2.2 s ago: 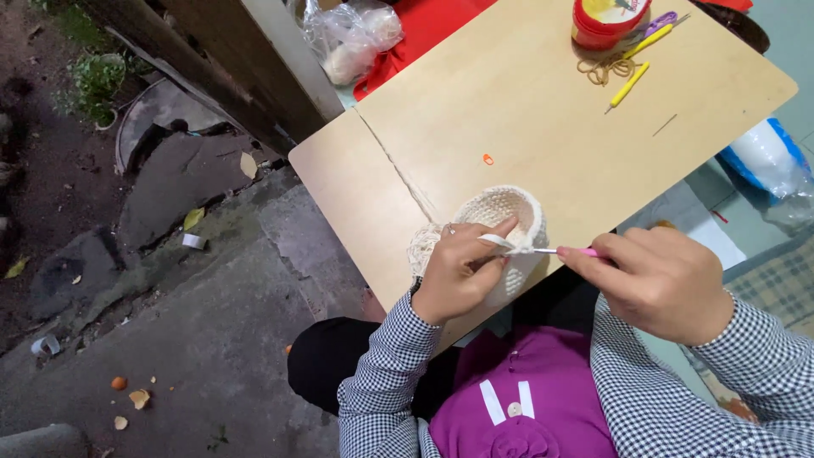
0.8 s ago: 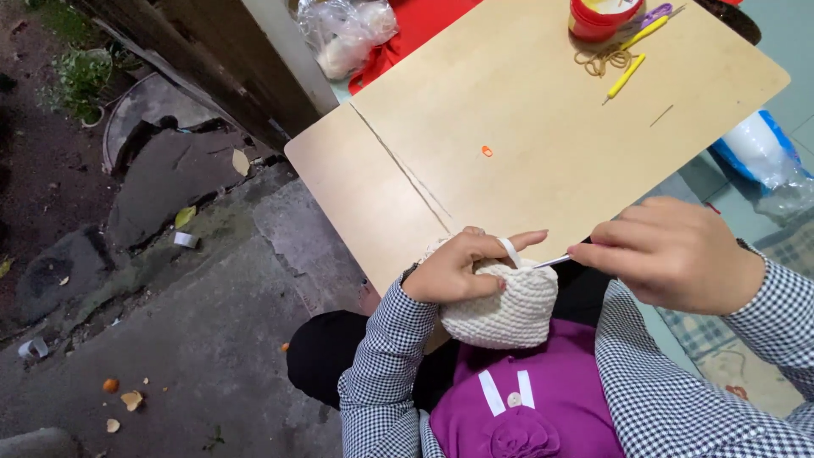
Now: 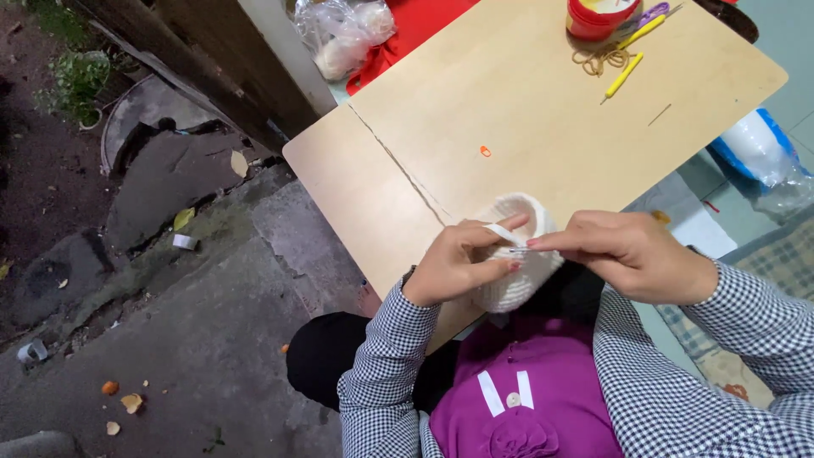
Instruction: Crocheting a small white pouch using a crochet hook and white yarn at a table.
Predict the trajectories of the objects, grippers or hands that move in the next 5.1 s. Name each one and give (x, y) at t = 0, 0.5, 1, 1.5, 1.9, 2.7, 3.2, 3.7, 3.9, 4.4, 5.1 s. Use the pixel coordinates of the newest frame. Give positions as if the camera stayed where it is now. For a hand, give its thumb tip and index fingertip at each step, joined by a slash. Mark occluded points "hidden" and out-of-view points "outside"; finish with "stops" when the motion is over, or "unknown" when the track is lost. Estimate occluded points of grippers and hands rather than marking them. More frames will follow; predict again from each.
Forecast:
white crocheted pouch: (519, 257) (498, 225) (503, 239) (515, 259) (513, 256) (489, 222) (517, 263) (517, 253) (519, 257) (526, 266) (519, 262)
pink-handled crochet hook: (539, 244) (569, 240) (535, 241) (556, 244) (573, 242) (571, 240) (549, 245) (541, 247) (547, 239) (576, 241) (543, 243)
left hand: (514, 266)/(524, 251) (507, 246)/(524, 211) (520, 243)/(515, 229) (514, 258)/(510, 262) (515, 253)/(508, 257) (500, 244)/(516, 209) (514, 253)/(522, 219) (528, 249)/(523, 232) (520, 254)/(525, 241) (507, 275)/(501, 264) (517, 264)/(527, 244)
right hand: (571, 252)/(534, 243) (572, 244)/(529, 233) (539, 240)/(537, 222) (586, 246)/(560, 242) (566, 248)/(564, 242) (561, 243)/(555, 240) (564, 256)/(542, 236) (543, 244)/(527, 225) (550, 246)/(543, 228) (595, 246)/(568, 240) (570, 248)/(538, 241)

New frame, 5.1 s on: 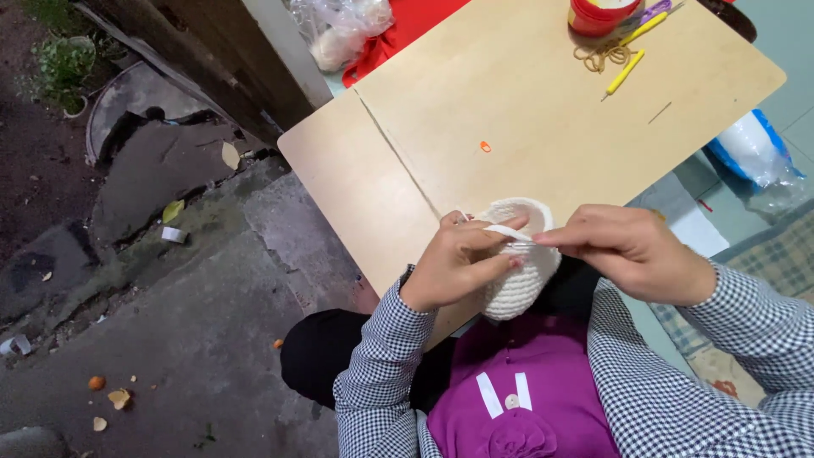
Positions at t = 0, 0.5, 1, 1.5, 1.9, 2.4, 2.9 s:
white crocheted pouch: (519, 261) (497, 225) (510, 238) (510, 222) (513, 235) (523, 254) (527, 255)
pink-handled crochet hook: (544, 242) (567, 242) (538, 235) (563, 253) (541, 242) (579, 239) (574, 244)
left hand: (517, 263)/(528, 243) (512, 248)/(521, 214) (522, 249)/(512, 235) (537, 257)/(540, 256) (535, 249)/(532, 237) (506, 274)/(494, 263) (529, 265)/(547, 230)
right hand: (571, 247)/(539, 240) (574, 244)/(528, 236) (542, 243)/(544, 224) (571, 251)/(545, 227) (553, 251)/(541, 238) (596, 244)/(574, 239) (572, 249)/(557, 231)

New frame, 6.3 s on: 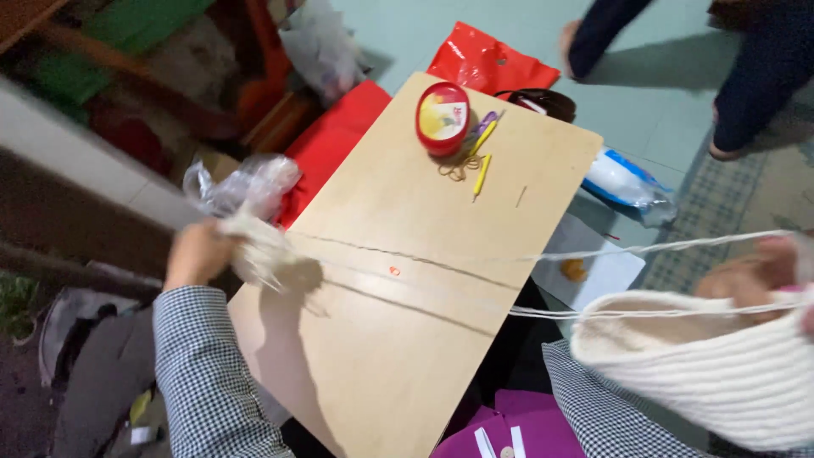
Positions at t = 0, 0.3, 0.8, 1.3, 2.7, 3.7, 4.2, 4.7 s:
white crocheted pouch: (706, 363) (608, 376) (480, 372) (453, 358) (414, 319) (429, 323) (419, 306) (434, 322)
pink-handled crochet hook: hidden hidden (472, 303) (447, 309) (435, 293) (452, 304) (452, 304) (472, 314)
loose bundle of white yarn: (258, 248) (255, 199) hidden hidden hidden hidden hidden hidden
left hand: (237, 240)/(229, 230) (263, 203)/(250, 181) (387, 331)/(441, 263) (435, 333)/(415, 261) (412, 361)/(387, 308) (396, 335)/(412, 341) (441, 331)/(429, 309) (456, 331)/(446, 302)
right hand: outside/(766, 292) (621, 325)/(557, 285) (463, 318)/(421, 291) (445, 347)/(401, 327) (428, 309)/(431, 306) (442, 314)/(443, 313) (449, 315)/(441, 293) (461, 323)/(445, 302)

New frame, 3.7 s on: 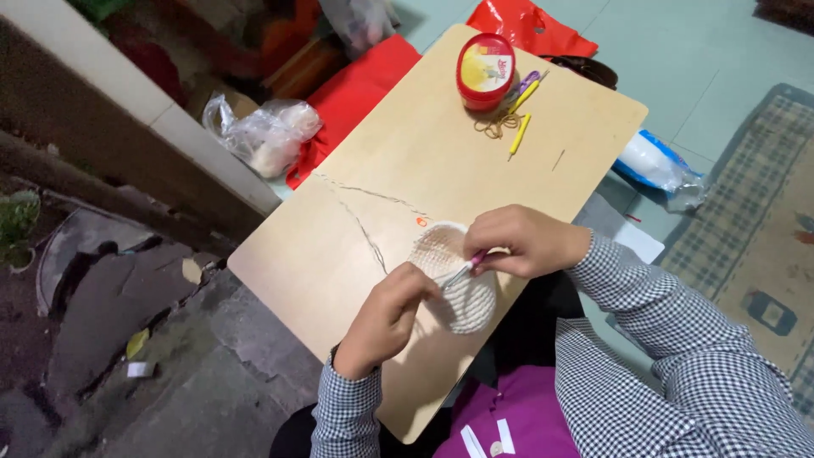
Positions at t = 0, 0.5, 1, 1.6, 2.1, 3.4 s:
white crocheted pouch: (454, 277) (443, 262) (458, 278) (460, 280) (450, 275) (464, 278)
pink-handled crochet hook: (478, 258) (477, 260) (498, 269) (490, 261) (492, 279) (502, 281)
left hand: (419, 290)/(436, 295) (464, 287)/(454, 265) (479, 287)/(470, 258) (471, 290)/(470, 273) (465, 293)/(472, 273) (489, 286)/(478, 282)
right hand: (468, 268)/(469, 267) (473, 271)/(466, 248) (486, 279)/(471, 257) (496, 271)/(479, 257) (527, 273)/(484, 278) (505, 283)/(511, 277)

